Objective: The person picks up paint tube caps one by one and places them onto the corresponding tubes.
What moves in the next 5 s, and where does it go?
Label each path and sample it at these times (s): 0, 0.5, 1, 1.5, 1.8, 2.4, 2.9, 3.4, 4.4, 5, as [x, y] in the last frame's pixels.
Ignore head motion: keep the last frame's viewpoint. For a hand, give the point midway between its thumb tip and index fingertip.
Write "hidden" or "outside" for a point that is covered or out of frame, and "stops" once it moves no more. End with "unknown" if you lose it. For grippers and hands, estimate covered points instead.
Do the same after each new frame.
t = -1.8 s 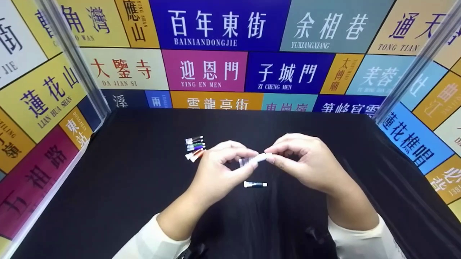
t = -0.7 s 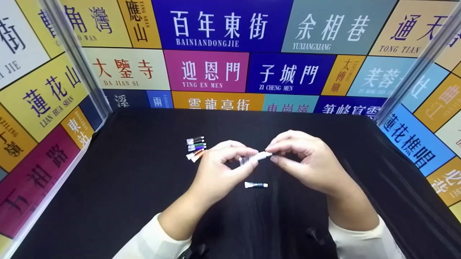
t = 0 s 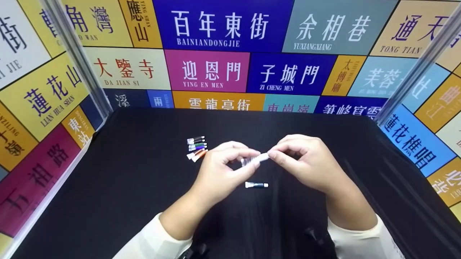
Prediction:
pale pink paint tube: [256, 159] [255, 155] [255, 156] [256, 158] [256, 157] [257, 155] [258, 155] [259, 170] [255, 176] [255, 176]
small white cap: [269, 155] [268, 150] [269, 152] [270, 154] [270, 152] [271, 151] [270, 153] [270, 171] [263, 177] [264, 176]
left hand: [264, 156] [261, 153] [262, 154] [264, 155] [264, 155] [262, 154] [262, 154] [262, 169] [258, 174] [258, 175]
right hand: [273, 152] [272, 152] [271, 154] [271, 152] [271, 151] [273, 150] [291, 135] [310, 118] [320, 117] [321, 127]

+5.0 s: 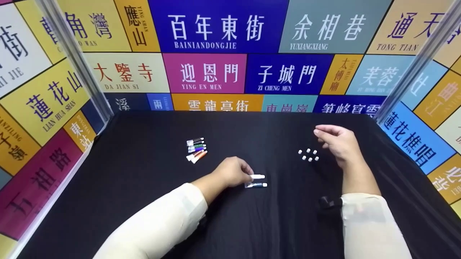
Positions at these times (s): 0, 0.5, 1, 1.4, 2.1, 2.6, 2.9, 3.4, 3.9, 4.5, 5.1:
orange paint tube: [195, 155] [195, 155] [195, 155] [195, 155] hidden hidden hidden [202, 154] [202, 155] [203, 156] [204, 150]
small white cap: [316, 158] [316, 158] [316, 158] [316, 158] [317, 159] [316, 159] [315, 159] [312, 149] [306, 145] [302, 143] [300, 141]
left hand: [256, 176] [256, 174] [254, 169] [238, 156] [219, 147] [208, 147] [207, 149] [208, 152] [208, 154] [210, 155] [211, 148]
right hand: [319, 126] [322, 141] [321, 150] [320, 153] [319, 156] [318, 156] [317, 156] [315, 147] [308, 142] [305, 141] [304, 139]

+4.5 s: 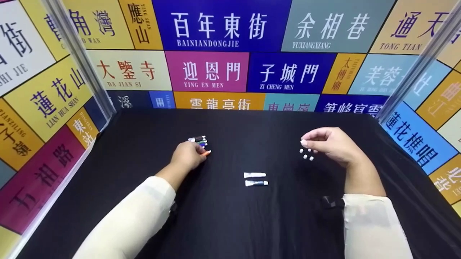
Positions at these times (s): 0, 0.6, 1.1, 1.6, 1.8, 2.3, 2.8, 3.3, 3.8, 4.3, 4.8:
orange paint tube: [205, 154] [206, 147] [211, 145] [220, 144] [226, 144] [235, 142] [242, 141] [247, 144] [249, 147] [253, 148] [258, 152]
small white cap: [303, 142] [302, 139] [299, 140] [301, 136] [300, 136] [298, 141] [294, 145] [291, 141] [288, 136] [285, 135] [280, 139]
left hand: [212, 153] [212, 146] [218, 143] [229, 141] [235, 141] [244, 139] [251, 137] [256, 140] [259, 142] [262, 144] [267, 148]
right hand: [306, 140] [305, 137] [303, 136] [305, 132] [303, 133] [303, 138] [299, 144] [296, 139] [292, 135] [287, 134] [283, 138]

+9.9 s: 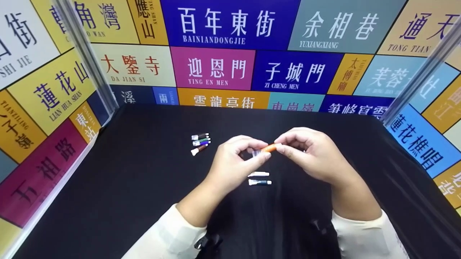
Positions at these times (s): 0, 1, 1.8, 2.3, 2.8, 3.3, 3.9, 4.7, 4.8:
orange paint tube: [266, 150] [259, 150] [256, 164] stops
small white cap: [279, 146] [269, 148] [265, 163] stops
left hand: [273, 148] [266, 149] [261, 162] [260, 165] [260, 165] [254, 154] [231, 136] [208, 140] [207, 142]
right hand: [280, 145] [288, 135] [304, 123] [316, 123] [326, 129] [325, 141] [322, 147] stops

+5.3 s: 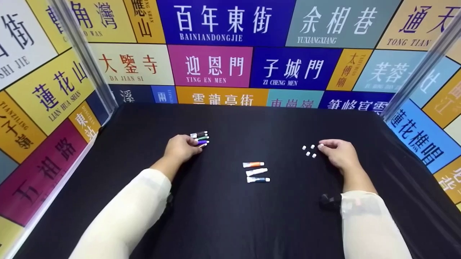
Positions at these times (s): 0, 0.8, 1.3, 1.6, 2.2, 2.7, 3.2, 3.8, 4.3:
brown paint tube: [202, 147] [202, 147] [205, 143] [208, 141] [215, 139] [225, 139] [237, 140] [246, 141] [250, 142]
small white cap: [321, 146] [321, 146] [321, 142] [321, 138] [318, 132] [311, 126] [306, 124] [302, 122] [299, 123]
left hand: [204, 145] [205, 147] [210, 142] [213, 140] [221, 137] [231, 138] [244, 138] [253, 138] [257, 139]
right hand: [323, 141] [323, 141] [323, 137] [324, 133] [320, 127] [313, 121] [309, 119] [306, 117] [302, 118]

